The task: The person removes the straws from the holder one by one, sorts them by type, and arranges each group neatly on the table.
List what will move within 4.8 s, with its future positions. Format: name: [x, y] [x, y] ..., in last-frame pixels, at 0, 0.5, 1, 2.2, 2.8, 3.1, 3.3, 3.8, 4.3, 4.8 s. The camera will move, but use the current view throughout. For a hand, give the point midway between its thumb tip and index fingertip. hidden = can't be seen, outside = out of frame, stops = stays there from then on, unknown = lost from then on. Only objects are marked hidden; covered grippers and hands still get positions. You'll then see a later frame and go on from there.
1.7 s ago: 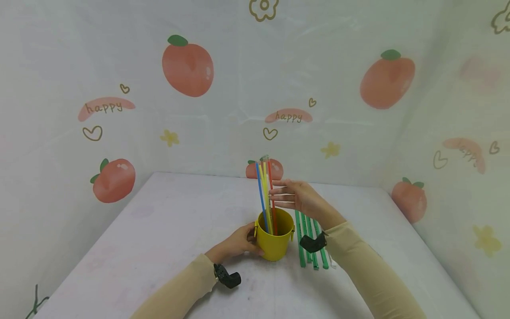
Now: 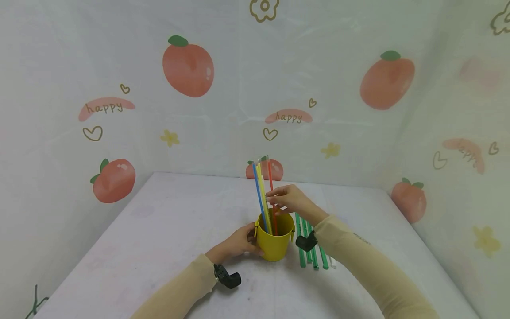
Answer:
white paper-wrapped straw: [268, 205] [266, 205] [265, 206] [269, 204] [275, 199] [279, 192] [283, 187] [300, 176] [314, 187] [328, 201]
right hand: [265, 200] [262, 202] [260, 204] [267, 202] [273, 191] [279, 180] [283, 173] [301, 159] [317, 165] [329, 178]

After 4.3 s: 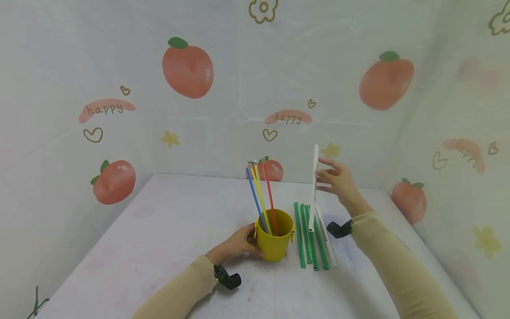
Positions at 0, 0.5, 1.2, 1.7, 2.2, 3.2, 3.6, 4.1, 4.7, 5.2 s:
white paper-wrapped straw: [314, 188] [328, 201] [335, 222] [336, 230] [334, 233] stops
right hand: [316, 165] [329, 179] [331, 201] [333, 213] [332, 219] [330, 221] [330, 221] [330, 221] [330, 221] [329, 211]

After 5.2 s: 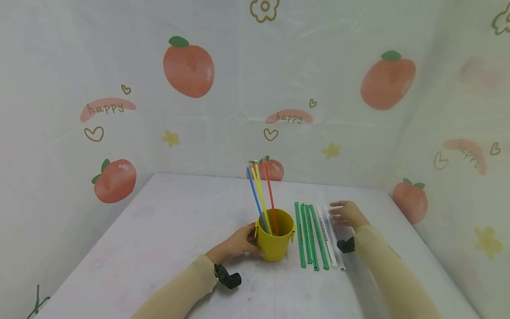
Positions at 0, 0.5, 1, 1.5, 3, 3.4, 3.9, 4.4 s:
red straw: [272, 198] [272, 198] [272, 198] [272, 198] [272, 198] [272, 197] [272, 197] [281, 191]
right hand: [330, 211] [316, 191] [296, 181] [278, 185] [268, 197] [268, 198] [269, 196] [279, 182]

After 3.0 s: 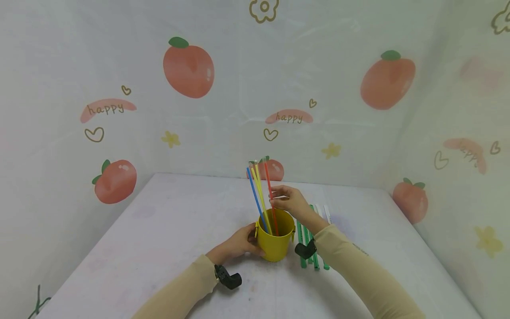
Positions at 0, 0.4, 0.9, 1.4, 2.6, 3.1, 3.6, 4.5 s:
red straw: [272, 198] [272, 197] [272, 197] [281, 191] [327, 174] [338, 189] [345, 205] [350, 228]
right hand: [268, 197] [268, 198] [269, 196] [279, 182] [330, 157] [341, 172] [346, 190] [347, 215]

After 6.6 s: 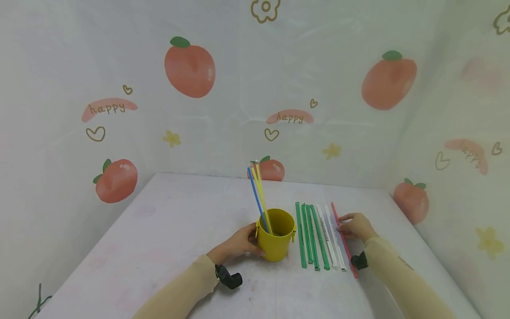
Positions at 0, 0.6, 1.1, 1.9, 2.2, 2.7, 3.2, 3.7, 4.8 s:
right hand: [339, 227] [338, 228] [338, 227] [338, 226] [338, 226] [338, 226] [333, 207] [315, 188] [263, 197]

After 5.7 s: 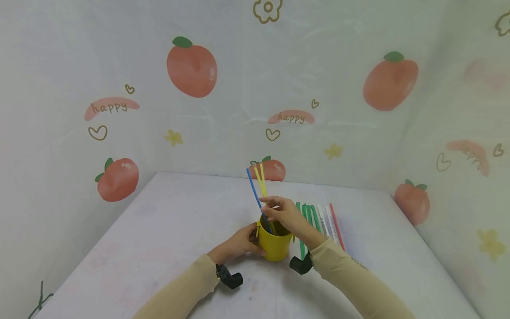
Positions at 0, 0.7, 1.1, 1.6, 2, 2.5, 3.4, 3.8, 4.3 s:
blue straw: [258, 201] [254, 205] [254, 206] [265, 196] [277, 190] [294, 184] [329, 179] [333, 194] [341, 215]
right hand: [258, 206] [258, 219] [258, 220] [266, 209] [274, 192] [292, 178] [331, 171] [334, 184] [341, 205]

